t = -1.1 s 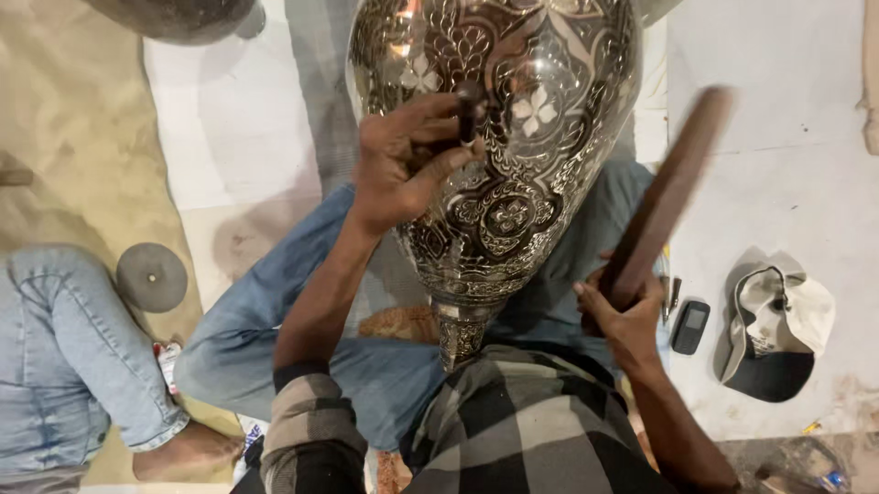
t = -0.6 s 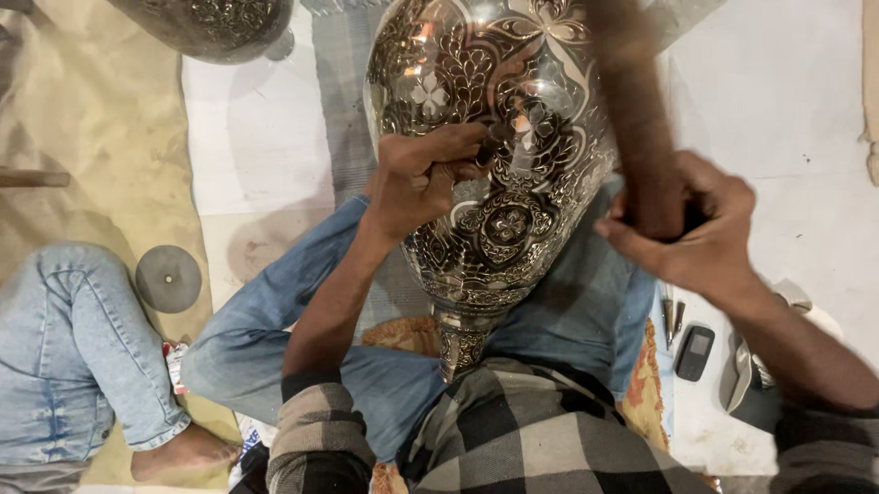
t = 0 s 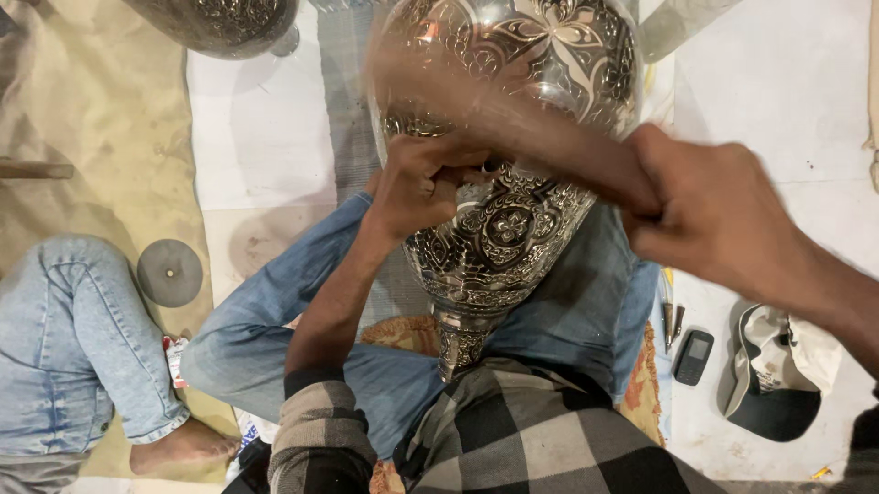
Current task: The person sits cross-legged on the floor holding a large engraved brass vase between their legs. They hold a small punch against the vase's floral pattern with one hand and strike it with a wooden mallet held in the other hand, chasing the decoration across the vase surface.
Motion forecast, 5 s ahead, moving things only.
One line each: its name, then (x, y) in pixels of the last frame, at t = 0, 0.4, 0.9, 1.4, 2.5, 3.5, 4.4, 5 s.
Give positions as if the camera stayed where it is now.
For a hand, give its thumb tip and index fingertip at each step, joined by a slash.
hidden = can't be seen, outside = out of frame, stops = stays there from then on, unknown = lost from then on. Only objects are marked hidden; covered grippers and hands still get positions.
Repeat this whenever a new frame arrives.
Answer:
wooden mallet stick: (515, 130) (556, 83) (678, 76) (554, 75) (507, 82) (574, 77) (707, 71) (524, 96)
small metal punch: (489, 145) (486, 147) (494, 135) (496, 132) (502, 135) (510, 138) (509, 130) (501, 143)
left hand: (447, 169)/(492, 140) (448, 154)/(480, 130) (449, 153)/(485, 124) (447, 157)/(491, 119) (447, 156)/(491, 122) (454, 142)/(500, 133) (455, 134)/(501, 117) (449, 144)/(501, 116)
right hand: (619, 193)/(642, 153) (617, 208)/(629, 168) (608, 178)/(636, 137) (629, 193)/(642, 141) (632, 189)/(645, 143) (619, 191)/(633, 152) (617, 161)/(644, 140) (649, 188)/(654, 141)

